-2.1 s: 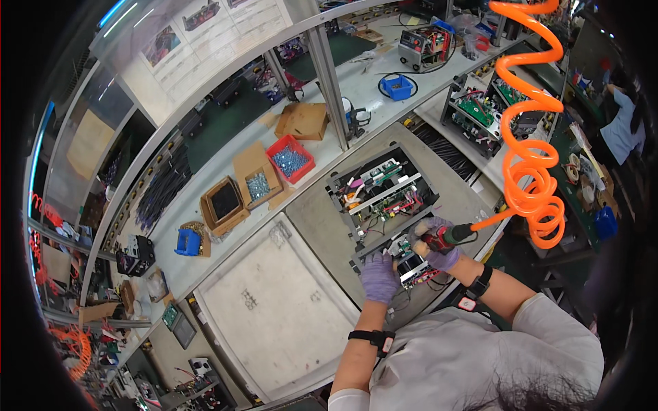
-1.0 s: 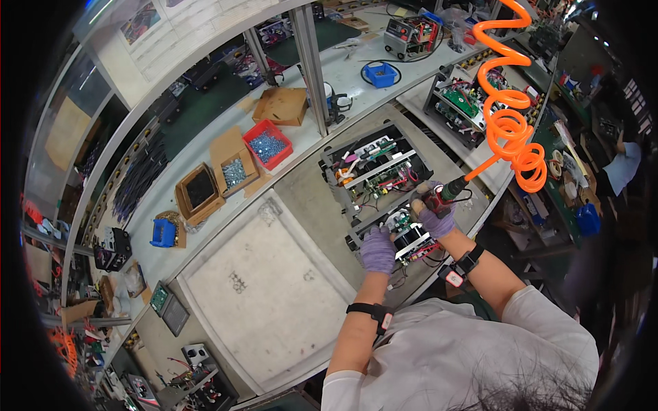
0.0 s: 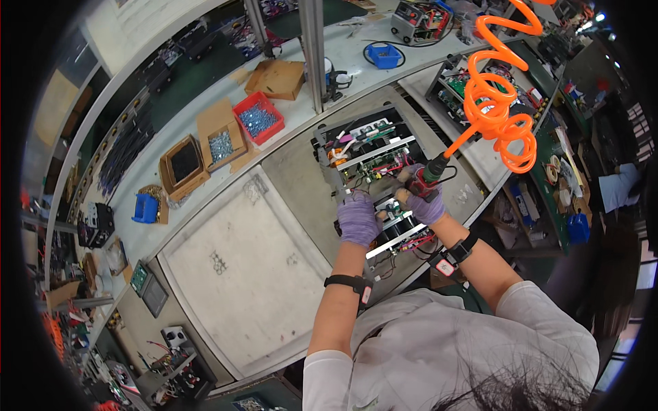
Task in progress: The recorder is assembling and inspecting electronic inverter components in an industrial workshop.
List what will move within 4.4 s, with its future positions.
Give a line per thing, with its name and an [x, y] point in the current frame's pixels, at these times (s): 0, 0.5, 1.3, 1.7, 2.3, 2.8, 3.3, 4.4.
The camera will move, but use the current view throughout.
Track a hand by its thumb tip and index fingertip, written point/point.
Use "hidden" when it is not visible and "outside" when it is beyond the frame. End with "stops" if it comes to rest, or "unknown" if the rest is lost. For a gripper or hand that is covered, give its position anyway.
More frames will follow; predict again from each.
red and black pneumatic screwdriver: [421, 183] [426, 184] [455, 196] [478, 212] [485, 204] [472, 178] [489, 166] [483, 122]
left hand: [382, 215]/[365, 196] [385, 214]/[366, 196] [386, 216]/[364, 207] [378, 240]/[382, 241] [403, 243]/[405, 237] [401, 228]/[407, 230] [409, 222]/[412, 229] [359, 150]/[350, 142]
right hand: [398, 193]/[404, 177] [403, 192]/[410, 179] [435, 202]/[442, 185] [470, 212]/[473, 193] [484, 212]/[469, 185] [470, 179]/[457, 161] [496, 170]/[480, 155] [488, 122]/[479, 114]

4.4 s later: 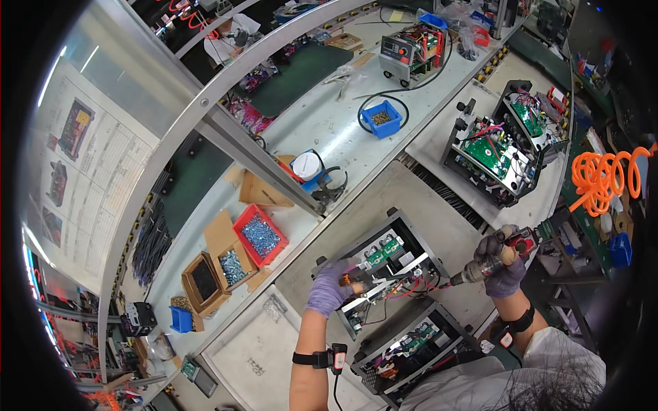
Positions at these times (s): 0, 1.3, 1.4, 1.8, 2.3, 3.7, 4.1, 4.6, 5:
red and black pneumatic screwdriver: [506, 253] [457, 217] [451, 218] [435, 209] [441, 202] [411, 216] [412, 216] [404, 219] [416, 210]
left hand: [362, 282]/[352, 269] [372, 281]/[367, 275] [372, 283]/[367, 275] [368, 280]/[359, 282] [369, 281]/[359, 280] [372, 272]/[359, 268] [363, 253]/[351, 254] [363, 250]/[353, 253] [355, 253]/[340, 253]
right hand: [512, 256]/[503, 233] [433, 230]/[440, 204] [428, 230]/[435, 204] [411, 223]/[418, 198] [412, 215]/[423, 186] [387, 234]/[390, 203] [387, 232]/[390, 205] [383, 236]/[387, 212] [397, 226]/[397, 212]

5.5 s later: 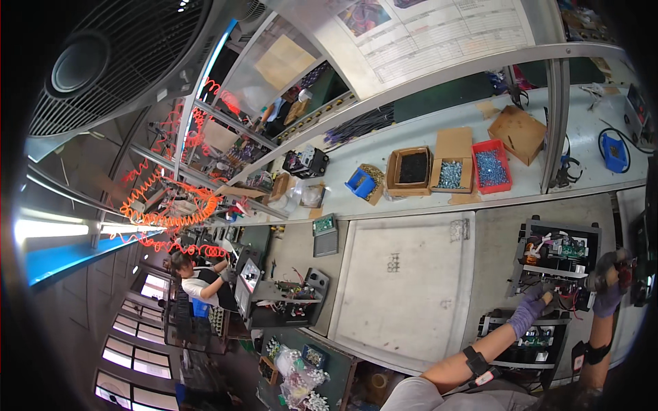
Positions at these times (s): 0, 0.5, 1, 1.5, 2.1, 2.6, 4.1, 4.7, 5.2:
red and black pneumatic screwdriver: [619, 275] [618, 295] [621, 295] [624, 291] [627, 255] [610, 230] [592, 227] [590, 229] [613, 305]
left hand: [550, 292]/[552, 288] [558, 303]/[562, 298] [557, 304]/[560, 307] [537, 277]/[538, 276] [547, 251]/[546, 241] [549, 252]/[546, 241] [556, 243]/[550, 223] [558, 241]/[549, 220] [451, 325]/[454, 322]
right hand: [609, 268]/[615, 257] [617, 294]/[619, 274] [621, 294]/[624, 271] [631, 294]/[629, 271] [621, 253]/[627, 241] [596, 226]/[604, 215] [577, 230]/[586, 214] [574, 232]/[583, 217] [605, 300]/[614, 291]

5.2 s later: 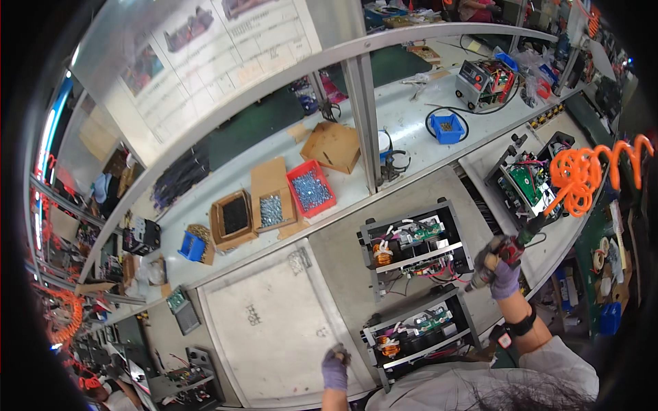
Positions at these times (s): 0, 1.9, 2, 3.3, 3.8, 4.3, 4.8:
red and black pneumatic screwdriver: [501, 257] [533, 271] [530, 277] hidden [530, 220] [433, 347] [375, 372]
open inverter chassis with green circuit board: [422, 334] [422, 334] [422, 334] [477, 279] [474, 307] stops
open inverter chassis with green circuit board: [414, 247] [414, 210] [413, 209] [396, 263] [394, 285] stops
left hand: [340, 348]/[342, 343] [353, 218]/[339, 221] [352, 217]/[339, 219] [390, 291]/[393, 296] [327, 387]/[318, 384] [272, 405]/[264, 406] [265, 397]/[246, 397]
right hand: [487, 259]/[494, 246] [521, 276]/[526, 269] [517, 283]/[521, 277] [521, 238]/[519, 243] [525, 225]/[527, 210] [426, 364]/[417, 344] [376, 384]/[364, 368]

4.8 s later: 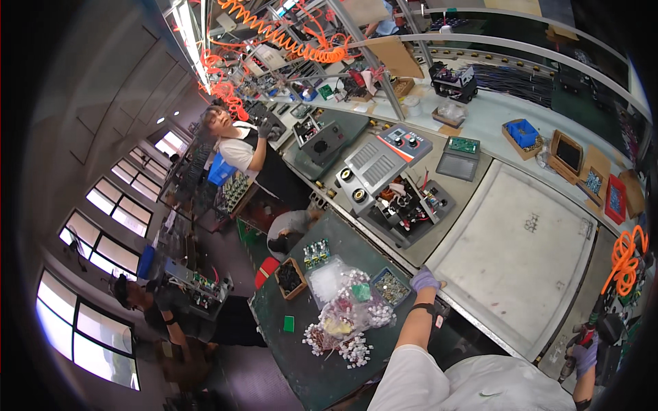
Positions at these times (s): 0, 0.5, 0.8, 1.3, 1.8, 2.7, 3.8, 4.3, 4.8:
red and black pneumatic screwdriver: [582, 340] [582, 338] [579, 333] [574, 345] [572, 348] [568, 355] [579, 365] [584, 346] [579, 356]
large white square pallet tray: [514, 252] [517, 256] [511, 256] [520, 261] [519, 255] [528, 255] [534, 262] [547, 282] [550, 273]
left hand: [443, 284]/[421, 266] [446, 282]/[422, 266] [464, 293]/[446, 274] [504, 334]/[490, 307] [453, 267]/[428, 256] [460, 269]/[446, 263] [498, 301]/[500, 296] [524, 341]/[519, 321] [546, 328]/[540, 313]
right hand: [569, 352]/[577, 332] [570, 348]/[578, 330] [567, 343]/[574, 325] [561, 355]/[567, 339] [559, 356]/[567, 342] [554, 363]/[563, 349] [571, 368]/[579, 358] [579, 354]/[586, 343] [574, 364]/[582, 351]

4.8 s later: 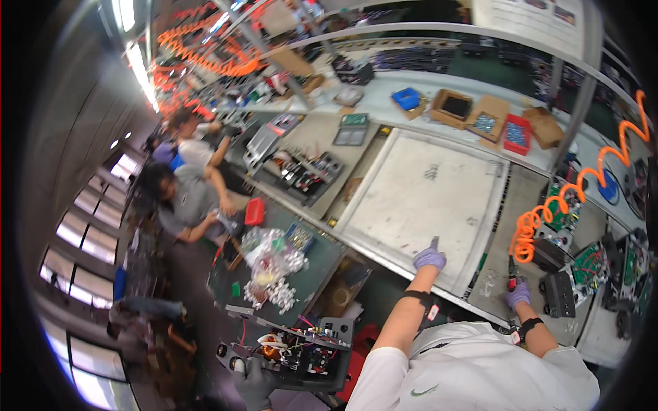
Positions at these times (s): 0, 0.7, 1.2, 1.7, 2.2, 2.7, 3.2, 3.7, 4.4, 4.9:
red and black pneumatic screwdriver: [512, 286] [512, 285] [512, 285] [510, 286] [498, 274] hidden hidden hidden hidden hidden
large white square pallet tray: [427, 200] [438, 202] [438, 202] [438, 202] [423, 200] [419, 194] [432, 194] [448, 202] [460, 210] [460, 212]
left hand: [443, 253]/[436, 241] [456, 268]/[449, 259] [397, 216]/[395, 210] [434, 259]/[421, 260] [361, 244]/[342, 236] [359, 237]/[346, 225] [371, 246]/[364, 235] [384, 256]/[385, 249] [408, 216]/[403, 213] [410, 222]/[411, 216]
right hand: [508, 294]/[515, 281] [505, 295]/[514, 283] [504, 296]/[513, 284] [504, 297]/[515, 283] [488, 282]/[493, 265] [467, 271]/[464, 268] [502, 308]/[502, 302] [514, 329]/[516, 323] [517, 363]/[525, 354] [528, 364]/[528, 362]

